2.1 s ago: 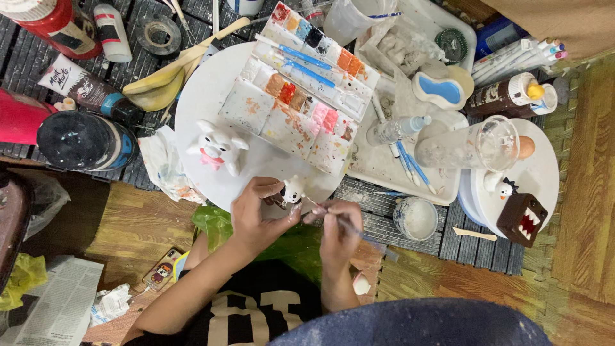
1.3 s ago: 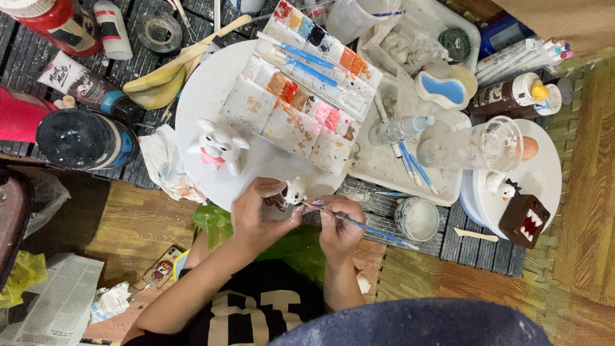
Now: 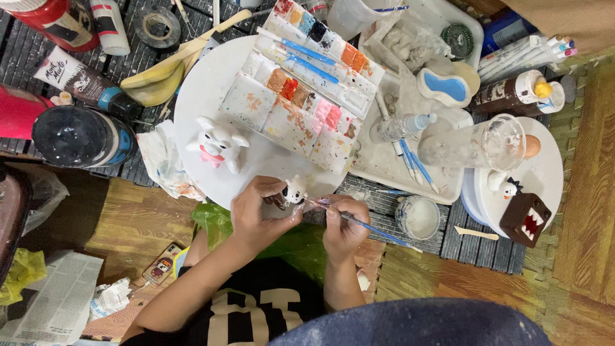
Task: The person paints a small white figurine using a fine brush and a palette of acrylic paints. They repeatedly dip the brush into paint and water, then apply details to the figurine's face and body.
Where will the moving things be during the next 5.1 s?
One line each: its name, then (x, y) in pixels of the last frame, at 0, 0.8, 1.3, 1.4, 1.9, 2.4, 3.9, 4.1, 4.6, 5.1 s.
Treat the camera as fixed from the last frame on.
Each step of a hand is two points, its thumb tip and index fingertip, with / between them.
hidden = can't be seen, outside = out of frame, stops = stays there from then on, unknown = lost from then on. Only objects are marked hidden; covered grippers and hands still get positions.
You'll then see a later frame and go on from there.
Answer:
small white figurine with dark markings: (291, 192) (292, 192) (292, 191) (292, 192) (292, 191) (295, 197) (250, 190) (247, 188) (258, 194) (271, 200)
fine blue paintbrush: (363, 225) (361, 219) (361, 217) (362, 216) (362, 215) (387, 222) (370, 241) (366, 240) (352, 228) (340, 230)
left hand: (302, 205)/(279, 185) (302, 205)/(280, 184) (303, 205)/(280, 184) (301, 205)/(280, 184) (301, 204)/(282, 180) (291, 213)/(297, 181) (252, 207)/(260, 174) (249, 205)/(255, 173) (258, 212)/(257, 179) (273, 220)/(269, 186)
right hand: (330, 207)/(338, 206) (324, 207)/(336, 203) (325, 206)/(336, 203) (323, 205)/(334, 201) (323, 205)/(333, 202) (370, 203)/(369, 199) (367, 211)/(364, 195) (365, 214)/(361, 197) (339, 211)/(330, 209) (312, 216)/(320, 212)

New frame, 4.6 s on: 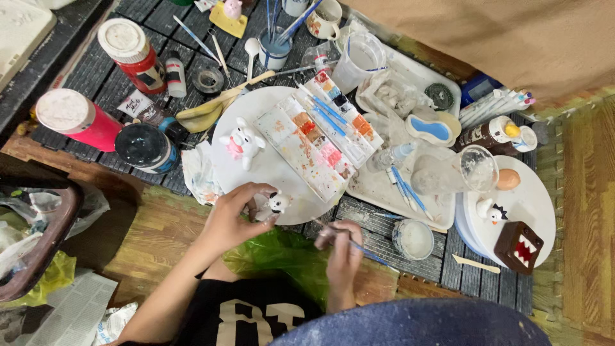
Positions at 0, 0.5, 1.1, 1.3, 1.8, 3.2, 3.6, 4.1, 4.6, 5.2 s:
small white figurine with dark markings: (273, 204) (284, 206) (283, 206) (283, 205) (283, 206) (282, 202) (284, 198) (253, 197) (253, 199) (256, 201)
fine blue paintbrush: (354, 244) (342, 242) (340, 243) (339, 244) (341, 248) (388, 239) (386, 237) (378, 236) (374, 236) (374, 233)
left hand: (272, 220)/(273, 191) (284, 225)/(282, 195) (285, 223)/(283, 194) (284, 223)/(282, 194) (285, 223)/(283, 194) (280, 220)/(281, 191) (279, 215)/(283, 187) (247, 212)/(262, 187) (247, 210)/(260, 189) (250, 215)/(263, 194)
right hand: (342, 229)/(333, 227) (318, 230)/(324, 226) (313, 229)/(321, 226) (313, 230)/(321, 227) (313, 231)/(322, 227) (368, 226)/(372, 223) (366, 222)/(369, 217) (356, 221)/(358, 217) (351, 221)/(353, 217) (353, 219)/(359, 217)

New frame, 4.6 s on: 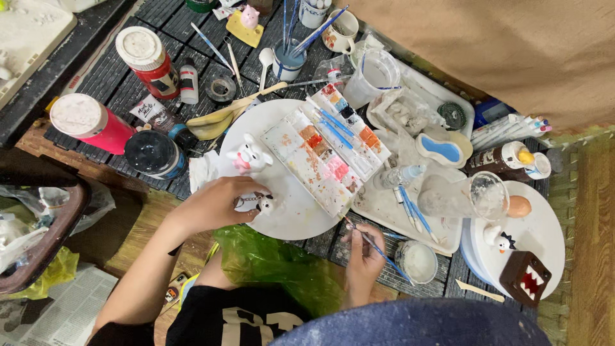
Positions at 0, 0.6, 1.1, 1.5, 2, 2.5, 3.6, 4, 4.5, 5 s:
small white figurine with dark markings: (258, 204) (262, 207) (265, 209) (268, 208) (268, 209) (274, 205) (257, 218) stops
fine blue paintbrush: (378, 249) (379, 246) (394, 212) (389, 209) (384, 209) (384, 230) (146, 169) (146, 219) (209, 275) (285, 269)
white paint jar with blue label: (164, 161) (164, 161) (164, 161) (164, 161) (164, 161) (164, 161) (127, 169) (106, 216) (179, 257) (236, 270)
black jar lid: (150, 152) (150, 152) (150, 152) (150, 152) (150, 152) (150, 152) (110, 157) (70, 225) (139, 297) (242, 286)
left hand: (252, 215)/(266, 194) (255, 220)/(269, 199) (261, 222)/(271, 199) (266, 222)/(273, 199) (265, 223)/(272, 199) (273, 218)/(276, 192) (148, 165)/(125, 146) (132, 208)/(126, 182) (193, 282)/(209, 234) (235, 301)/(246, 250)
right hand: (356, 232)/(358, 228) (358, 231)/(363, 229) (373, 201)/(375, 205) (362, 198)/(364, 200) (359, 199)/(360, 203) (366, 217)/(367, 219) (121, 174)/(139, 120) (105, 231)/(135, 184) (167, 291)/(195, 259) (245, 290)/(272, 248)

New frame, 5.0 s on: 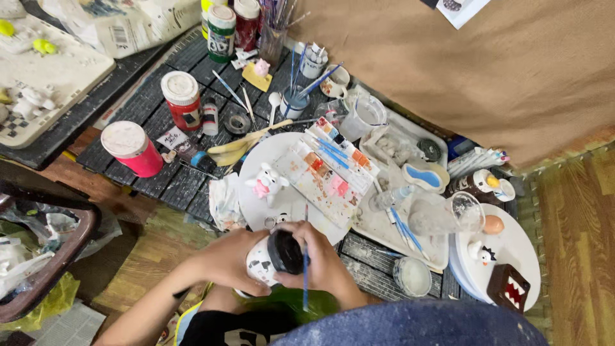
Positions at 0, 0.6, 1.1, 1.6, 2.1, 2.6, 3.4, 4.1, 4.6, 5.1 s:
fine blue paintbrush: (306, 258) (357, 241) (283, 247) (292, 249) (268, 245) (270, 242) (279, 233) (212, 188) (202, 185) (214, 184)
white paint jar with blue label: (263, 260) (188, 199) (189, 192) stops
black jar lid: (285, 252) (331, 220) (242, 232) (206, 221) (212, 219) (210, 218) (163, 213) (148, 212) (150, 212) (143, 214)
left hand: (260, 293)/(266, 251) (210, 210)/(183, 187) (204, 233)/(219, 217) (186, 219)/(215, 197) (196, 219)/(220, 196) (195, 219)/(219, 194) (148, 220)/(169, 194) (136, 220)/(155, 203) (142, 219)/(159, 203) (135, 222)/(153, 205)
right hand: (273, 276)/(295, 240) (325, 241)/(355, 223) (243, 260)/(274, 223) (295, 232)/(288, 227) (261, 232)/(262, 232) (264, 233)/(264, 230) (268, 223)/(270, 220) (200, 186)/(206, 183) (191, 184)/(196, 182) (200, 182)/(205, 181)

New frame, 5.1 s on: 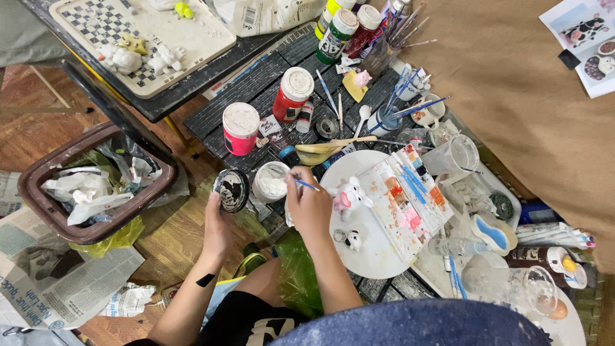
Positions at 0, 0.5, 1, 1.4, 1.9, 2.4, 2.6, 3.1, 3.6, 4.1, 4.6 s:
fine blue paintbrush: (300, 182) (342, 216) (439, 285) (438, 295) (436, 301) (445, 293) (380, 265) (302, 184) (305, 184) (299, 186) (337, 202)
black jar lid: (231, 190) (254, 184) (307, 217) (324, 218) (329, 217) (278, 202) (251, 192) (250, 194) (252, 191) (250, 192) (251, 186)
left hand: (215, 193)/(231, 181) (262, 192)/(246, 162) (314, 236)/(299, 194) (327, 234)/(319, 197) (331, 234)/(324, 197) (284, 214)/(266, 185) (253, 202)/(237, 176) (254, 207)/(230, 176) (258, 205)/(233, 175) (261, 204)/(232, 173) (267, 201)/(229, 166)
right hand: (288, 176)/(292, 177) (337, 212)/(336, 210) (434, 276)/(439, 272) (430, 282)/(432, 278) (426, 286)/(431, 283) (435, 284)/(441, 284) (373, 261)/(374, 256) (294, 182)/(298, 179) (297, 181)/(299, 178) (291, 184)/(292, 179) (335, 201)/(332, 197)

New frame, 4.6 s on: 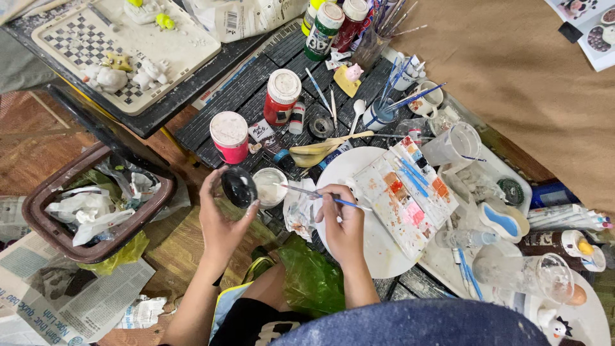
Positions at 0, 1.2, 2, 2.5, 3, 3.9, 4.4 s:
fine blue paintbrush: (327, 198) (279, 168) (327, 191) (328, 189) (316, 185) (273, 196) (324, 238)
white paint jar with blue label: (269, 187) (252, 204) (274, 218) (273, 218) (272, 226) (257, 228) (270, 188)
black jar lid: (238, 188) (263, 193) (312, 215) (313, 214) (297, 209) (272, 227) (274, 175)
left hand: (256, 202)/(214, 170) (271, 210)/(258, 180) (282, 236)/(266, 195) (278, 232)/(267, 194) (255, 219)/(272, 208) (270, 238)/(265, 204) (286, 197)/(256, 167)
right hand: (324, 198)/(321, 194) (245, 204)/(268, 187) (305, 210)/(321, 210) (314, 211)/(323, 206) (287, 222)/(310, 199) (244, 239)/(259, 206) (288, 261)/(317, 258)

